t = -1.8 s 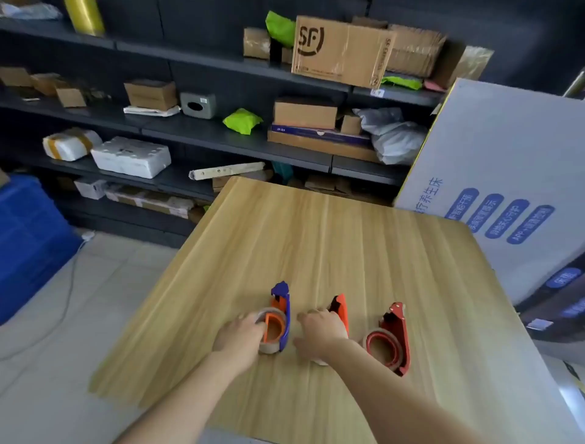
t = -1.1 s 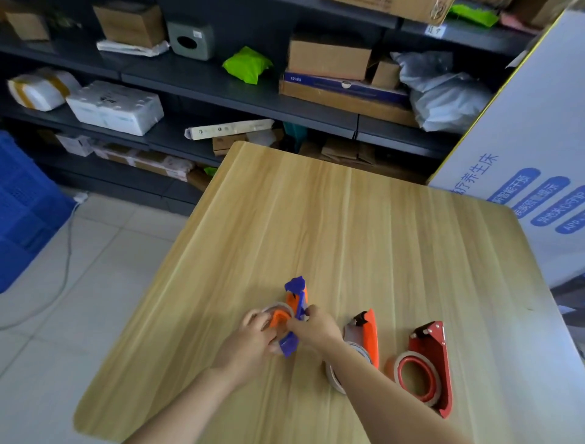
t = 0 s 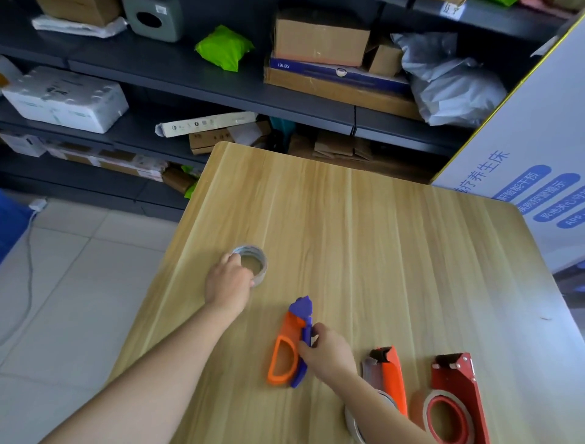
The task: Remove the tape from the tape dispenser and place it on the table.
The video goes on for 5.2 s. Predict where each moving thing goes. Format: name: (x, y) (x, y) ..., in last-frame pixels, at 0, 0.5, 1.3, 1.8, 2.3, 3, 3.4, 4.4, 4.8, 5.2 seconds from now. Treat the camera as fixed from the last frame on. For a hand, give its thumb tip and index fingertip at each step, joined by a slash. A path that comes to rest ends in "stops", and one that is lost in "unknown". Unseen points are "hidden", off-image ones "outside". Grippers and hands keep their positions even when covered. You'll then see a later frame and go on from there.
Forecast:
blue and orange tape dispenser: (292, 342) (296, 337) outside stops
orange and gray tape dispenser: (385, 384) (385, 384) (387, 396) (393, 395) (410, 375) (412, 384) (413, 370) (438, 365) (443, 352) (452, 353)
tan tape roll with blue-white core: (248, 265) (255, 245) stops
whitish tape roll: (362, 419) (362, 419) (366, 404) (366, 404) (391, 390) (393, 384) (393, 371) (402, 360) (397, 364) (403, 370)
left hand: (252, 274)/(247, 279) (253, 266)/(252, 247) outside/(365, 381) outside (406, 387)/(411, 397) (410, 390)/(404, 398) (399, 376)/(413, 392) (469, 406)/(404, 330) (412, 406)/(414, 333) (405, 402)/(432, 338)
right hand: (300, 340)/(306, 339) (296, 333)/(309, 330) (402, 407)/(402, 395) (403, 413)/(397, 407) (419, 380)/(396, 364) (414, 396)/(396, 381) (414, 368)/(388, 360) (434, 363)/(396, 348) (472, 330)/(406, 357) (417, 349)/(415, 365)

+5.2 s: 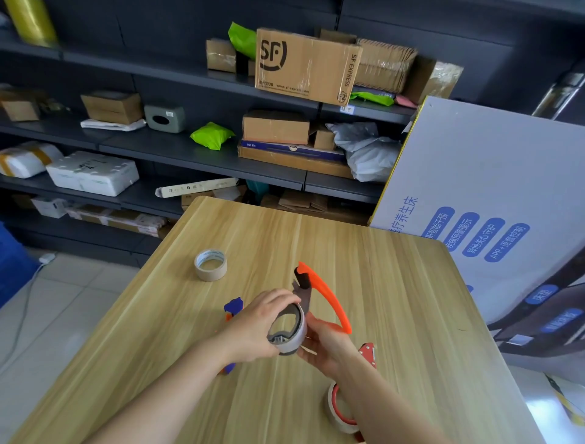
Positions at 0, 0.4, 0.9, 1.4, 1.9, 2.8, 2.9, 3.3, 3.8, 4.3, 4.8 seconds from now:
orange and gray tape dispenser: (309, 302) (312, 306) (312, 333) (286, 337) (288, 339) (298, 335) stops
red tape dispenser: (365, 365) (365, 365) (365, 365) (365, 365) (365, 365) (357, 385) (360, 383) (376, 392) (382, 407) (373, 392) (369, 376)
whitish tape roll: (288, 328) (292, 328) (278, 298) (276, 290) (275, 283) (267, 273) stops
tan tape roll with red core: (342, 407) (342, 407) (342, 407) (342, 407) (342, 407) (342, 407) (342, 407) (359, 407) (368, 383) (343, 307) (316, 289)
left hand: (280, 343)/(300, 296) (286, 341)/(306, 298) (284, 314)/(277, 269) (280, 299)/(275, 267) (277, 292)/(275, 278) (324, 333)/(325, 318) (341, 360)/(340, 340) (371, 432)/(356, 380) (369, 402)/(363, 402) (346, 311)/(341, 309) (317, 296)/(315, 298)
right hand: (300, 314)/(296, 323) (301, 330)/(302, 326) (316, 343)/(305, 348) (277, 339)/(296, 345) (291, 351)/(293, 351) (347, 361)/(350, 356) (360, 369)/(367, 352) (379, 409)/(375, 404) (386, 407)/(383, 403) (363, 356)/(359, 359) (328, 342)/(327, 344)

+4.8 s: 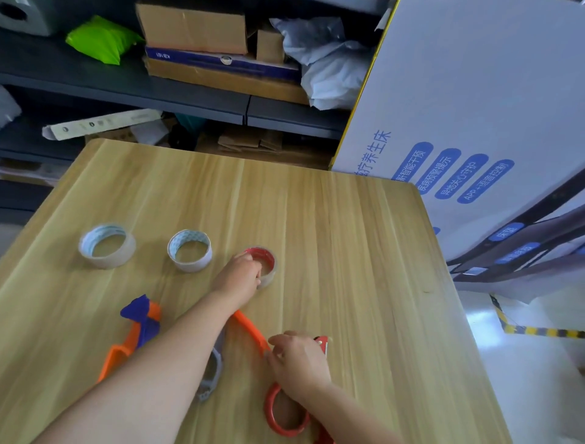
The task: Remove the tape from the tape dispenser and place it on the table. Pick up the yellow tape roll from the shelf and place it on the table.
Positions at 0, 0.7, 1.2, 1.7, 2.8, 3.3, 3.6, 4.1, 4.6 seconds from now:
orange and gray tape dispenser: (232, 343) (209, 365) (211, 403) (202, 443) hidden hidden hidden hidden hidden
left hand: (257, 277)/(256, 278) (217, 327)/(208, 307) (200, 379)/(189, 347) outside unknown
right hand: (266, 344)/(267, 341) (243, 373)/(246, 382) (241, 413)/(240, 392) outside unknown

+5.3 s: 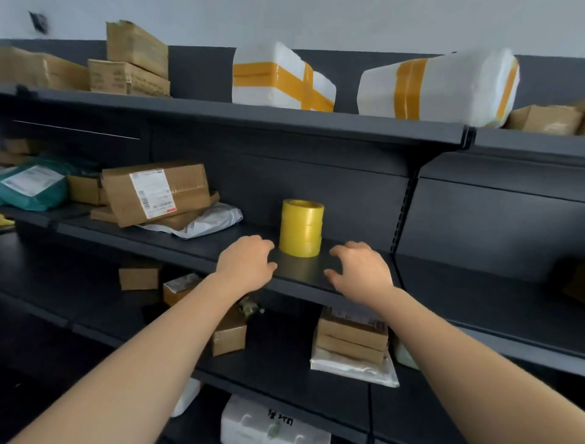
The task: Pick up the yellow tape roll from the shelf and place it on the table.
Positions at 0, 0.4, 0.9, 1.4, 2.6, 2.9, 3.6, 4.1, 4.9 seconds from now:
yellow tape roll: (303, 211) (303, 211) (305, 215) (312, 213) (354, 282) (424, 372) hidden hidden hidden
stack of yellow tape rolls: (301, 238) (300, 239) (302, 245) (306, 241) (355, 239) (421, 303) outside hidden hidden
left hand: (277, 259)/(273, 242) (290, 208)/(277, 200) (289, 193)/(286, 213) (297, 209)/(294, 201) (348, 284)/(330, 231) (438, 388)/(392, 292) unknown
right hand: (325, 268)/(332, 254) (310, 216)/(319, 227) (311, 200)/(319, 224) (317, 203)/(318, 214) (373, 257)/(382, 238) (487, 364)/(470, 310) unknown

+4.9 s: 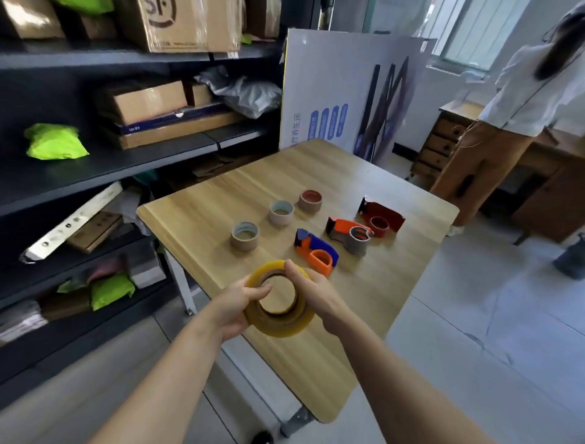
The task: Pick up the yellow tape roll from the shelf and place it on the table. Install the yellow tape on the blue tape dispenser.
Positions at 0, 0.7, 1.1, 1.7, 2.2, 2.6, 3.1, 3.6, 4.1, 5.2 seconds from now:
yellow tape roll: (279, 298) (285, 282) (283, 283) (279, 272) (287, 255) (300, 248) (341, 206) (355, 189) (351, 179) (349, 183)
stack of yellow tape rolls: hidden hidden (291, 311) (281, 300) stops
left hand: (274, 284)/(282, 277) (281, 275)/(280, 278) (275, 275)/(268, 282) (263, 272)/(261, 287) (259, 228)/(261, 239) (267, 224)/(278, 240) (318, 180)/(319, 193) (334, 167)/(334, 182) (356, 171)/(344, 160) (325, 164)/(327, 163)
right hand: (280, 254)/(284, 270) (281, 251)/(282, 271) (280, 264)/(281, 273) (295, 276)/(278, 268) (291, 252)/(290, 259) (308, 236)/(303, 242) (340, 186)/(336, 198) (360, 171)/(351, 180) (342, 153)/(328, 170) (349, 164)/(338, 180)

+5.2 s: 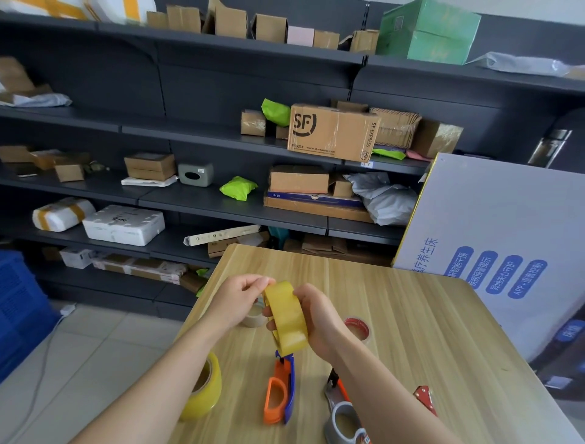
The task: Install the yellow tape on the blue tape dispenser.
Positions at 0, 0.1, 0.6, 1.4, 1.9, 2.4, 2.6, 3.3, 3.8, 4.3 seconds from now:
yellow tape roll: (285, 318) (288, 316) (286, 320) (288, 326) (285, 335) (282, 337) (284, 338) (295, 357) (288, 350) (265, 363)
left hand: (266, 277)/(277, 279) (268, 278)/(279, 277) (280, 286)/(286, 276) (287, 281)/(290, 285) (271, 286)/(270, 297) (280, 307)/(275, 308) (274, 302)/(274, 309) (249, 324)/(251, 333) (281, 323)/(280, 348) (261, 354)/(243, 353)
right hand: (293, 296)/(270, 303) (295, 293)/(273, 301) (300, 287)/(281, 304) (304, 276)/(265, 307) (278, 310)/(269, 324) (275, 320)/(277, 330) (278, 324)/(283, 334) (284, 341)/(303, 359) (275, 348)/(287, 348) (290, 369)/(292, 364)

